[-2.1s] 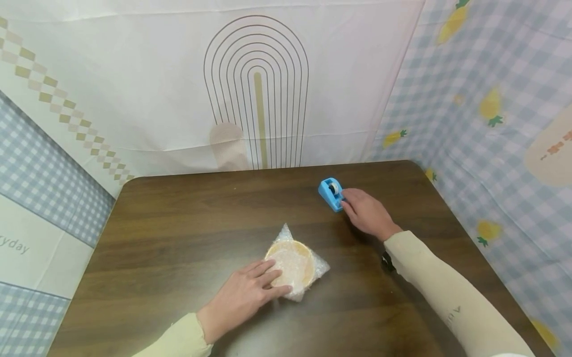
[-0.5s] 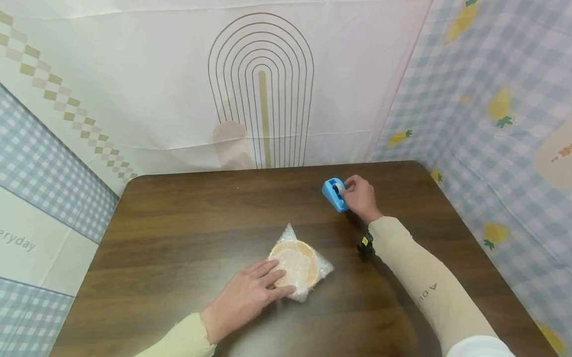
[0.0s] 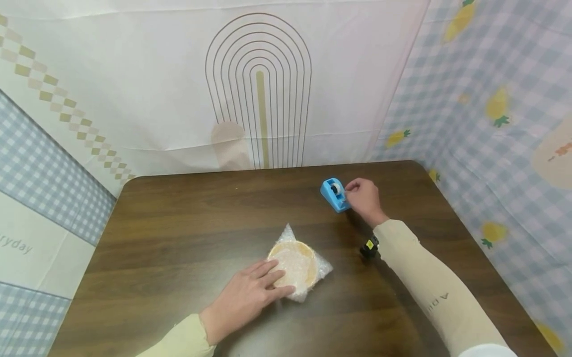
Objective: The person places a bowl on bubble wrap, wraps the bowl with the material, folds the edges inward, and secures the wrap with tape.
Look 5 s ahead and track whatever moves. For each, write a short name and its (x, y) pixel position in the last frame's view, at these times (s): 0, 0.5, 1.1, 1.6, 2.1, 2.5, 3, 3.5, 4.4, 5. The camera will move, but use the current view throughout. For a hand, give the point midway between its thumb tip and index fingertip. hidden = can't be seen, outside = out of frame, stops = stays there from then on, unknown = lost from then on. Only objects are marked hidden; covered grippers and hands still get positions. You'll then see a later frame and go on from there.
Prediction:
strip of clear tape: (343, 190) (346, 198) (347, 200) (349, 207) (348, 207) (343, 211) (293, 237) (283, 264) hidden hidden
right hand: (348, 189) (353, 198) (354, 203) (353, 208) (352, 210) (342, 212) (294, 235) (283, 252) (282, 251) (276, 255)

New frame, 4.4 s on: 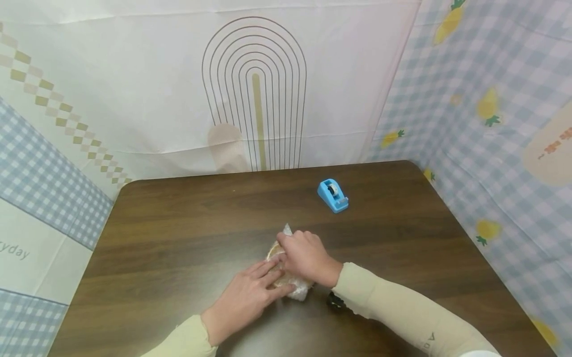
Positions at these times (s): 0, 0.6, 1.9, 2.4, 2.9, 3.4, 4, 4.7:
strip of clear tape: hidden hidden hidden hidden (338, 192) (345, 199) (346, 211) (309, 259)
right hand: (280, 252) (274, 255) (317, 200) (339, 189) (342, 189) (351, 201) (350, 213) (307, 253)

